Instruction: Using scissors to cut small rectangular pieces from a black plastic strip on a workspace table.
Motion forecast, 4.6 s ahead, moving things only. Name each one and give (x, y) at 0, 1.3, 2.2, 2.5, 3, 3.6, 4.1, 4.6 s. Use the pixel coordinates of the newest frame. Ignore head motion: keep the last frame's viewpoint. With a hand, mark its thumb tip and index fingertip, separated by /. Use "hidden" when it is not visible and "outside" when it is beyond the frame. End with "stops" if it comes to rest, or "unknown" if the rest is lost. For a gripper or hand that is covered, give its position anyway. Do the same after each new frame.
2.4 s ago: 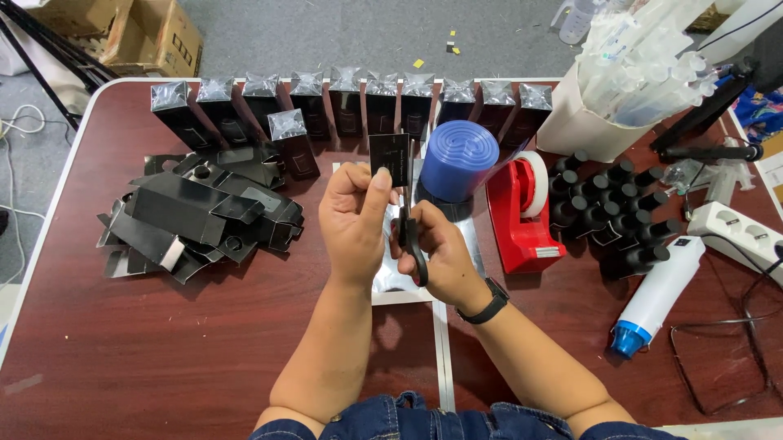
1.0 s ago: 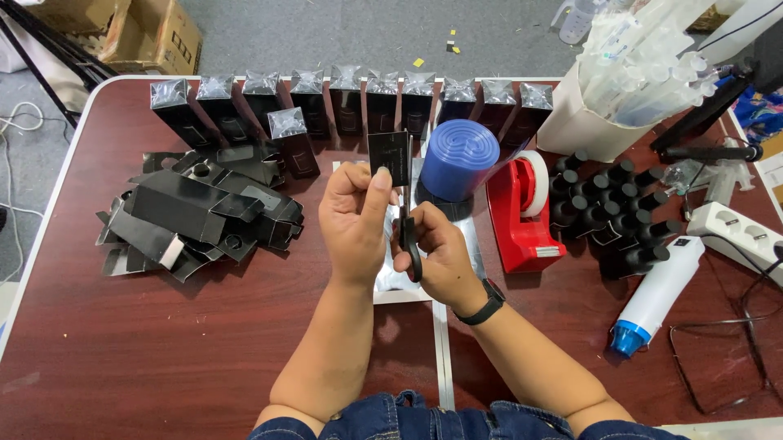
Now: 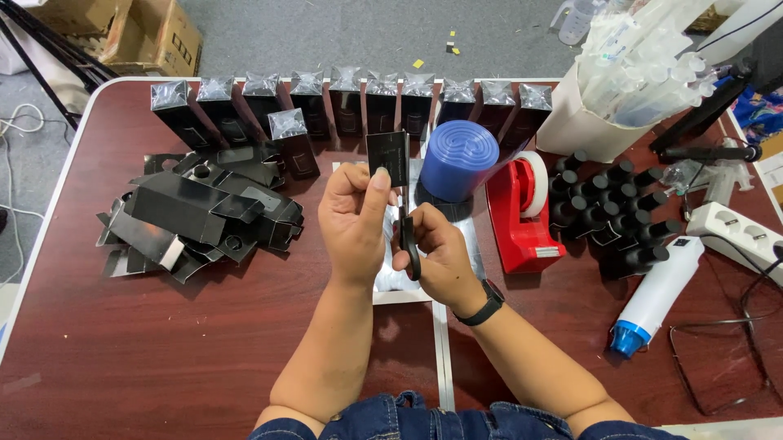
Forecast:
small black rectangular label: (387, 159) (393, 161) (391, 161) (390, 161) (384, 160) (384, 162) (382, 174) (371, 175)
black-handled scissors: (406, 210) (411, 207) (411, 207) (411, 207) (428, 200) (435, 197) (428, 200) (419, 204)
left hand: (382, 175)/(377, 197) (389, 177)/(383, 200) (388, 175)/(381, 199) (386, 176)/(381, 197) (377, 174)/(373, 191) (376, 173)/(367, 168) stops
right hand: (389, 261)/(400, 235) (394, 262)/(406, 237) (392, 256)/(408, 237) (390, 254)/(408, 237) (402, 248)/(417, 231) (405, 243)/(421, 225) (401, 246)/(416, 228) (392, 253)/(408, 232)

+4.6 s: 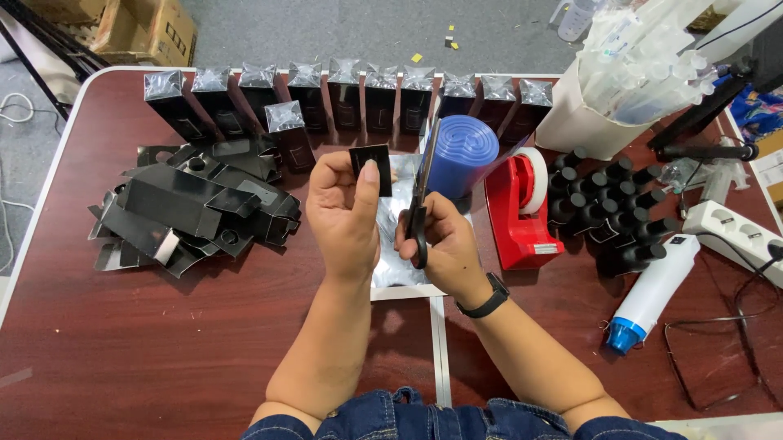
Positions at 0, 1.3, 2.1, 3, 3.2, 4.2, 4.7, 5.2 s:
small black rectangular label: (372, 170) (398, 174) (398, 177) (397, 176) (397, 176) (389, 174) (385, 172) (380, 170)
black-handled scissors: (420, 199) (418, 208) (418, 205) (418, 205) (418, 205) (420, 205) (420, 203) (438, 184)
left hand: (371, 167)/(365, 166) (390, 174)/(391, 198) (392, 176)/(392, 201) (391, 174)/(392, 201) (390, 175)/(392, 201) (381, 174)/(385, 198) (376, 173)/(381, 196) (373, 171)/(375, 196)
right hand: (392, 249)/(408, 228) (400, 270)/(405, 231) (398, 266)/(407, 230) (398, 260)/(406, 232) (397, 260)/(406, 232) (401, 269)/(404, 232) (402, 265)/(403, 229) (418, 231)/(429, 219)

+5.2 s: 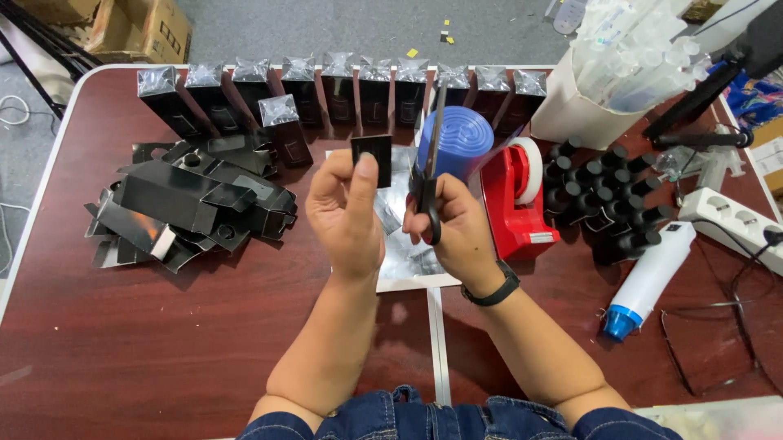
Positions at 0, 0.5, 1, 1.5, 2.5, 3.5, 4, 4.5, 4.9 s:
small black rectangular label: (372, 160) (350, 174) (416, 240) (467, 274) (490, 293) (461, 304) (461, 314) (452, 315) (442, 298)
black-handled scissors: (428, 171) (428, 227) (474, 392) (474, 392) (474, 392) (474, 392) (474, 392) (450, 310) (441, 279)
left hand: (365, 161)/(367, 186) (355, 179)/(348, 174) (422, 263)/(398, 275) (366, 257)/(404, 252) (449, 297)/(475, 312) (455, 313)/(448, 305) (446, 315)/(445, 309) (443, 317)/(445, 315) (437, 298)/(425, 297)
right hand: (411, 220)/(423, 208) (441, 225)/(448, 211) (457, 225)/(433, 214) (486, 275)/(483, 267) (483, 318)/(489, 320) (489, 314)/(491, 296) (473, 327)/(471, 321) (451, 347)/(447, 331) (438, 245)/(441, 232)

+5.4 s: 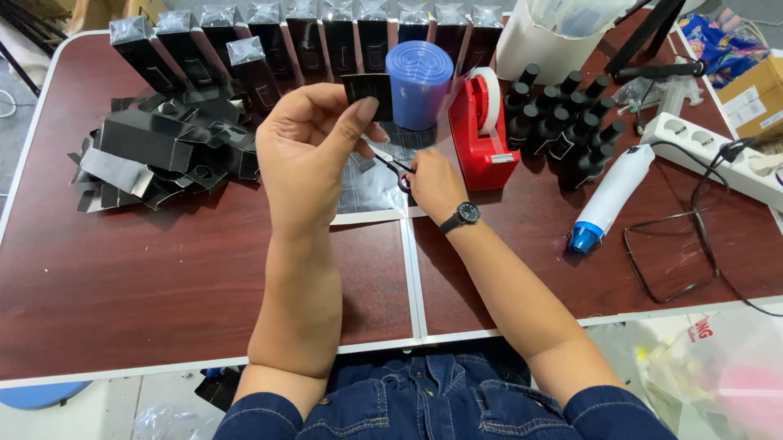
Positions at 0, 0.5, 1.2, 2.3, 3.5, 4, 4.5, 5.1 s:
small black rectangular label: (368, 98) (355, 82) (340, 70) (339, 74) (335, 71) (336, 71) (338, 72) (341, 76)
black-handled scissors: (398, 169) (393, 95) (368, 95) (366, 121) stops
left hand: (372, 104)/(361, 98) (358, 86)/(355, 88) (341, 74)/(334, 89) (340, 80)/(331, 88) (338, 75)/(329, 85) (339, 75)/(331, 82) (339, 76)/(332, 85) (340, 81)/(332, 91)
right hand: (408, 175)/(414, 168) (390, 137)/(390, 135) (358, 150)/(361, 129) (359, 174)/(364, 148) (355, 169)/(363, 150) stops

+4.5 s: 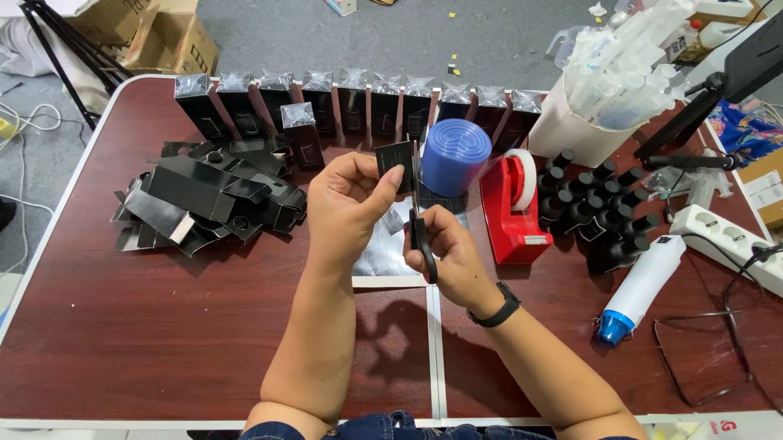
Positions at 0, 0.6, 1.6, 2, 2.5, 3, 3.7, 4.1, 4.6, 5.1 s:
small black rectangular label: (395, 167) (397, 169) (398, 168) (396, 168) (396, 167) (394, 168) (394, 167) (395, 167) (395, 167) (355, 149)
black-handled scissors: (416, 214) (418, 217) (419, 215) (419, 215) (419, 215) (417, 214) (417, 214) (416, 213) (430, 209) (452, 173)
left hand: (396, 171)/(388, 177) (397, 174)/(387, 182) (399, 172)/(386, 182) (397, 172)/(384, 183) (396, 172)/(384, 182) (396, 172)/(384, 183) (397, 171)/(385, 183) (396, 171)/(384, 183) (396, 172)/(385, 185) (354, 155)/(350, 181)
right hand: (402, 255)/(409, 236) (407, 259)/(410, 235) (406, 259)/(412, 235) (404, 258)/(412, 238) (403, 259)/(412, 242) (403, 258)/(413, 244) (402, 258)/(413, 245) (402, 257)/(413, 246) (415, 255)/(415, 239) (432, 208)/(448, 205)

